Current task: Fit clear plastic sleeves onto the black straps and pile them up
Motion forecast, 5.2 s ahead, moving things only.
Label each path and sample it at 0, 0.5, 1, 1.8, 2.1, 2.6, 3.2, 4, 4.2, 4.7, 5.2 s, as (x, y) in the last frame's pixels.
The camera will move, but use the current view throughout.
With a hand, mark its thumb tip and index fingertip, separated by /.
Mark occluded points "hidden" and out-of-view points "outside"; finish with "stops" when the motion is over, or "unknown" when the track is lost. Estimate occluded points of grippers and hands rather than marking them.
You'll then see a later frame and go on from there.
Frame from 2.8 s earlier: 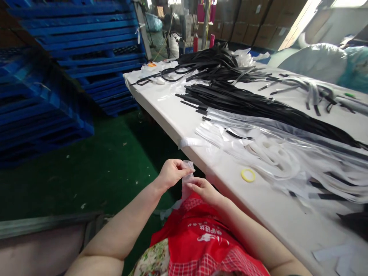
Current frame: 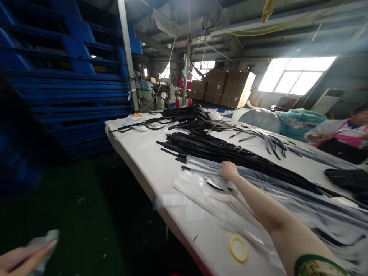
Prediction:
clear plastic sleeves: hidden hidden (132, 233) outside outside outside outside outside outside outside outside
pair of black straps: hidden hidden (240, 168) (181, 195) (180, 203) (174, 205) (166, 204) (177, 214) (176, 215) (177, 213) (178, 211)
right hand: (220, 168)/(222, 163) (213, 157)/(214, 157) (202, 165)/(204, 162) (146, 264)/(144, 263) (125, 268)/(120, 266) (127, 270)/outside (140, 272)/(142, 259) (149, 269)/(146, 259) (150, 274)/(146, 263) outside outside

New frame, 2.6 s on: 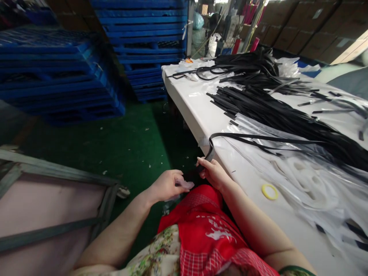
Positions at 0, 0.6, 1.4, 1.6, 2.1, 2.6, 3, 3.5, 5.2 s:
clear plastic sleeves: (179, 189) (164, 201) (169, 198) (168, 198) (169, 201) (170, 206) (173, 206) (177, 198) (190, 203)
pair of black straps: (236, 136) (226, 136) (237, 142) (237, 142) (236, 142) (236, 142) (233, 142) (238, 145) (217, 142)
left hand: (189, 190)/(189, 190) (179, 196)/(177, 194) (184, 184)/(180, 182) (184, 185)/(179, 183) (188, 191)/(183, 188) (191, 195)/(182, 196) (194, 190)/(189, 194) (192, 192)/(188, 190) (204, 202)/(202, 207)
right hand: (199, 159)/(198, 165) (203, 164)/(202, 161) (211, 164)/(207, 160) (212, 166)/(208, 162) (205, 170)/(199, 168) (203, 174)/(196, 170) (200, 178)/(193, 173) (220, 164)/(210, 161) (202, 173)/(193, 169)

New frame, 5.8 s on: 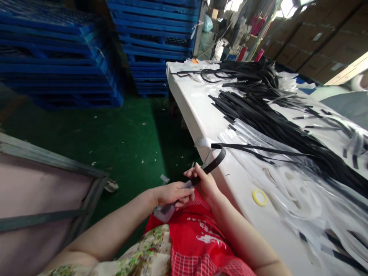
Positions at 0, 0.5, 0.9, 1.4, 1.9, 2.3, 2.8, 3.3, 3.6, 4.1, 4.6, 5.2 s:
clear plastic sleeves: (167, 210) (158, 213) (163, 211) (174, 201) (173, 200) (171, 205) (180, 202) (197, 181) (224, 155) (241, 149) (245, 149) (246, 155)
pair of black straps: (219, 152) (216, 154) (226, 157) (210, 174) (210, 173) (212, 176) (213, 173) (217, 163) (240, 141) (251, 138) (249, 150) (248, 156)
left hand: (196, 190)/(191, 200) (197, 184)/(193, 192) (201, 185)/(198, 193) (205, 182)/(201, 191) (206, 184)/(202, 192) (200, 190)/(195, 197) (207, 185)/(203, 192) (312, 109)/(272, 136) unknown
right hand: (200, 162)/(198, 173) (201, 159)/(200, 172) (217, 152)/(210, 157) (220, 153)/(215, 157) (232, 147)/(228, 152) (237, 145)/(231, 150) (229, 147)/(221, 151) unknown

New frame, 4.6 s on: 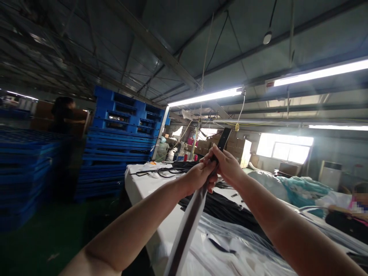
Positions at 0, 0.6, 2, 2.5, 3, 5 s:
clear plastic sleeves: (186, 230) (186, 235) (263, 261) (296, 236) (273, 238) hidden
pair of black straps: (187, 230) (188, 235) (272, 262) (296, 236) (273, 238) hidden
left hand: (220, 162)/(218, 175) (220, 160)/(220, 175) (168, 267)/(165, 267) (210, 210)/(207, 195) outside (191, 227)/(192, 228)
right hand: (214, 144)/(211, 151) (217, 145)/(210, 147) outside unknown

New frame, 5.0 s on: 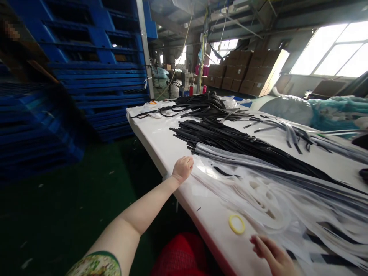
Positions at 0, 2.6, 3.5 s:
clear plastic sleeve: (221, 192) (62, 217) (162, 236)
left hand: (192, 164)/(193, 163) (94, 204)/(86, 206) (179, 193)/(183, 201)
right hand: (256, 239)/(251, 240) (169, 201)/(170, 189) (213, 177)/(210, 176)

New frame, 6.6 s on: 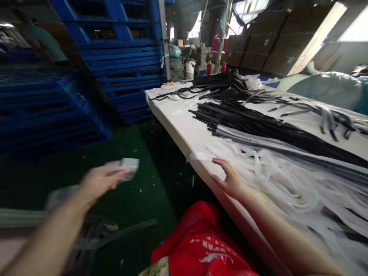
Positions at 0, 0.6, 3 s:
right hand: (212, 176)/(213, 163) (191, 204)/(194, 214) (234, 119)/(236, 118)

